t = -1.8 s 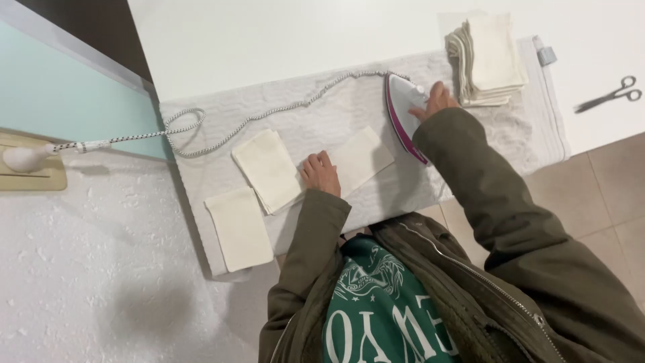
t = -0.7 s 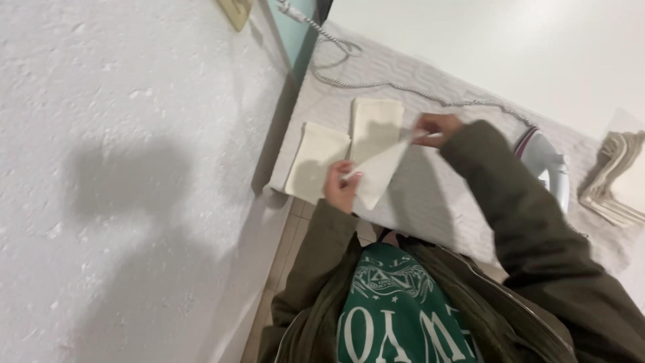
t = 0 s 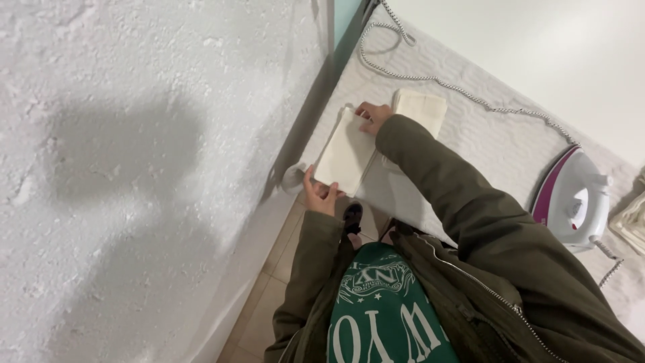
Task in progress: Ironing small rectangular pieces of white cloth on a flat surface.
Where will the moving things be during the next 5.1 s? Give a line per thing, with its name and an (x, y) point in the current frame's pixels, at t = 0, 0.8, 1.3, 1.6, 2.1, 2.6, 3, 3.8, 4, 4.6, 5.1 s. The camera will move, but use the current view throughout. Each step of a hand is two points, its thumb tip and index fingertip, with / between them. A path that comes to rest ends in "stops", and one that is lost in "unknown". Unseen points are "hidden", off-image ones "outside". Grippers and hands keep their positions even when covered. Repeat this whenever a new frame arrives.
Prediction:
white and purple iron: (572, 200) (572, 200) (572, 200) (572, 200) (572, 200) (519, 180) (476, 161) (470, 162) (467, 165) (458, 170) (452, 167)
small white cloth rectangle: (346, 151) (359, 142) stops
small white cloth rectangle: (421, 111) (412, 123) (416, 123) (458, 169) (457, 174) (463, 167) (479, 156) stops
left hand: (336, 183)/(311, 165) (340, 181)/(325, 167) (364, 164)/(359, 141) (427, 176)/(425, 156) (436, 177)/(434, 169) (429, 175)/(437, 159) (449, 180)/(451, 155) (449, 180)/(441, 153) (443, 181)/(436, 155) (425, 193)/(419, 167) (420, 188)/(418, 163)
right hand: (360, 127)/(358, 111) (391, 170)/(396, 156) (432, 133)/(435, 129) (499, 142)/(486, 142) (519, 158)/(529, 141) (516, 177)/(527, 176) (469, 161)/(478, 157) (461, 159)/(477, 156) (461, 164)/(476, 158) (454, 168)/(470, 161) (448, 170)/(463, 164)

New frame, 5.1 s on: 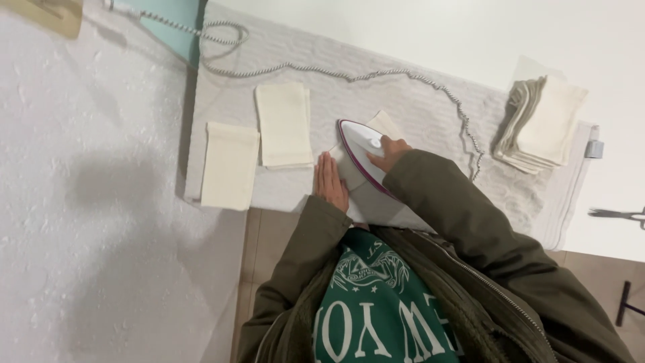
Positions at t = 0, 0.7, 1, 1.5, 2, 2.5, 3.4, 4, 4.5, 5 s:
white and purple iron: (367, 153) (356, 158) (353, 155) (357, 160) (360, 164) (362, 164) (361, 159) (360, 150) (367, 153) (377, 150)
left hand: (342, 182)/(331, 160) (335, 182)/(334, 173) (337, 184)/(336, 173) (340, 185)/(341, 174) (341, 185)/(341, 174) (341, 186)/(341, 174) (342, 186)/(342, 173) (342, 188)/(343, 165) (343, 189)/(349, 169) (366, 175)/(350, 150)
right hand: (367, 155)/(382, 144) (357, 161)/(373, 149) (355, 161)/(371, 152) (357, 163)/(373, 152) (360, 167)/(376, 156) (363, 168)/(378, 156) (360, 161)/(377, 151) (360, 156)/(379, 146) (367, 153)/(384, 147) (377, 150)/(395, 141)

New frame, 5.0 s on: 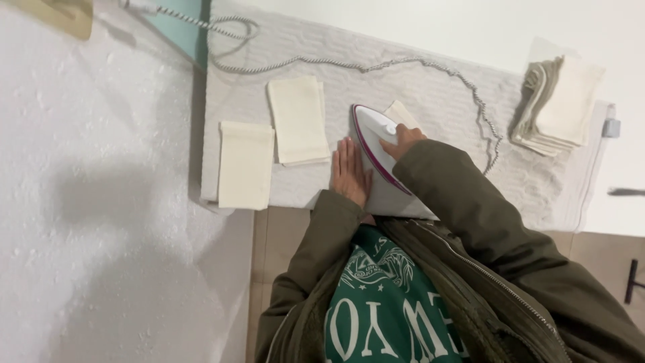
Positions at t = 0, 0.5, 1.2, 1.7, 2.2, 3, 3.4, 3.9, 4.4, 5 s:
white and purple iron: (380, 142) (383, 139) (386, 137) (392, 137) (396, 132) (404, 131) (437, 127) (437, 124) (436, 120) (397, 133)
small white cloth rectangle: (397, 115) (397, 115) (397, 115) (397, 115) (397, 115) (397, 115) (397, 115) (366, 134) (390, 124) (390, 124)
left hand: (369, 168)/(352, 143) (367, 169)/(350, 143) (369, 165)/(355, 138) (367, 162)/(354, 136) (366, 162)/(352, 135) (364, 164)/(352, 136) (358, 157)/(345, 132) (352, 147)/(348, 143) (370, 194)/(375, 181) (356, 186)/(359, 173)
right hand: (380, 142)/(398, 132) (382, 139)/(401, 132) (386, 136)/(405, 129) (391, 134)/(410, 125) (396, 128)/(415, 119) (405, 128)/(423, 123) (437, 120)/(457, 113) (388, 117)/(380, 113) (446, 117)/(442, 109) (399, 133)/(416, 124)

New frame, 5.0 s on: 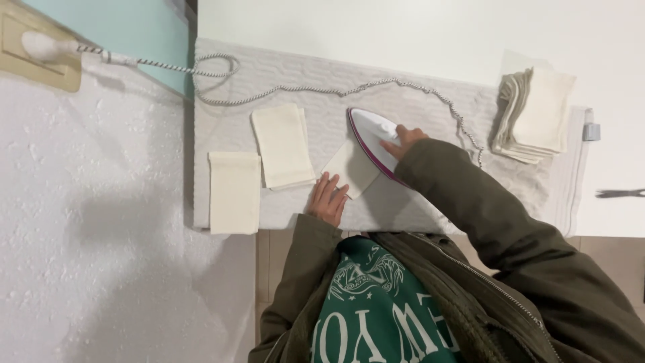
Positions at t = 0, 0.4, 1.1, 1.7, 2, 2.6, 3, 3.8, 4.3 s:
white and purple iron: (379, 141) (363, 135) (355, 149) (346, 159) (339, 159) (337, 163) (342, 167) (344, 166) (347, 160)
left hand: (343, 196)/(345, 183) (338, 194)/(338, 186) (327, 193)/(331, 189) (330, 194)/(332, 189) (331, 194)/(333, 187) (333, 197)/(334, 187) (333, 195)/(335, 187) (334, 196)/(335, 186) (330, 195)/(333, 173)
right hand: (380, 141)/(397, 131) (370, 138)/(387, 130) (364, 154)/(379, 142) (354, 166)/(370, 153) (348, 168)/(364, 154) (347, 171)/(362, 156) (351, 173)/(367, 162) (352, 171)/(369, 160) (354, 162)/(370, 152)

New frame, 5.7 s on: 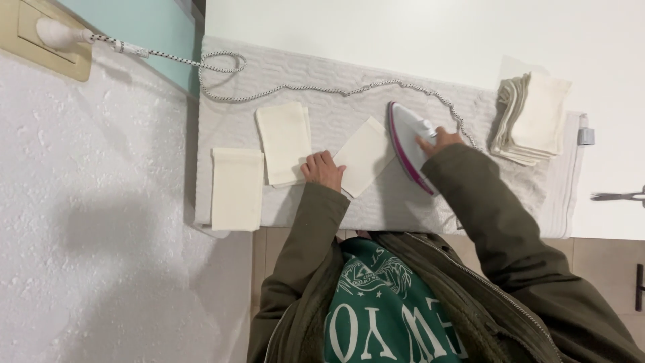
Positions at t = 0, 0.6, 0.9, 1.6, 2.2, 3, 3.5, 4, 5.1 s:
white and purple iron: (414, 143) (429, 162) (429, 162) (429, 162) (429, 162) (422, 140) (393, 147) (367, 140) (369, 142)
small white cloth rectangle: (363, 156) (329, 191) (255, 227) (247, 209) (227, 192) stops
small white cloth rectangle: (284, 142) (284, 142) (284, 142) (284, 142) (284, 163) (365, 157) (343, 169) stops
left hand: (344, 167)/(329, 157) (336, 188)/(329, 185) (258, 218)/(254, 207) (243, 228)/(243, 225) (267, 206)/(249, 194) (336, 172)/(331, 162) (355, 180)/(346, 157) (361, 183)/(340, 158) (361, 185)/(340, 161)
right hand: (414, 139)/(433, 140) (375, 157)/(370, 149) (287, 156)/(285, 146) (291, 170)/(289, 159) (308, 155)/(310, 148) (433, 136)/(452, 114) (394, 149)/(411, 135) (369, 143)/(388, 132) (368, 138)/(386, 128)

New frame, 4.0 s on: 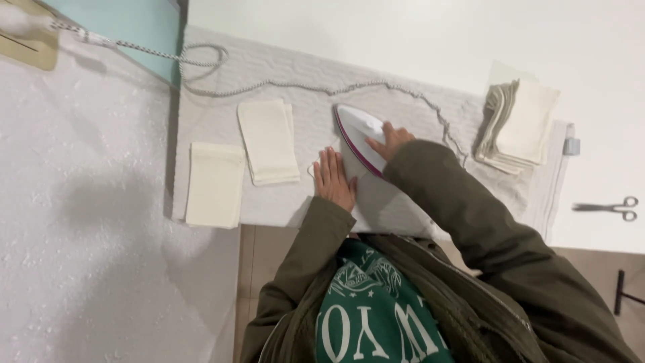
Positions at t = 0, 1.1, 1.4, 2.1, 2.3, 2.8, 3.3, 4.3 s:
white and purple iron: (365, 138) (366, 140) (360, 139) (351, 147) (344, 146) (337, 159) (341, 171) (343, 179)
left hand: (356, 181)/(336, 156) (357, 184)/(336, 159) (356, 182)/(335, 158) (315, 195)/(313, 183) (317, 197)/(318, 186) (321, 198)/(320, 185) (322, 200)/(321, 186) (323, 201)/(324, 193)
right hand: (366, 142)/(384, 131) (365, 137)/(383, 127) (361, 142)/(379, 131) (356, 152)/(372, 139) (350, 154)/(368, 141) (343, 166)/(360, 155) (342, 176)/(359, 164) (345, 183)/(360, 170)

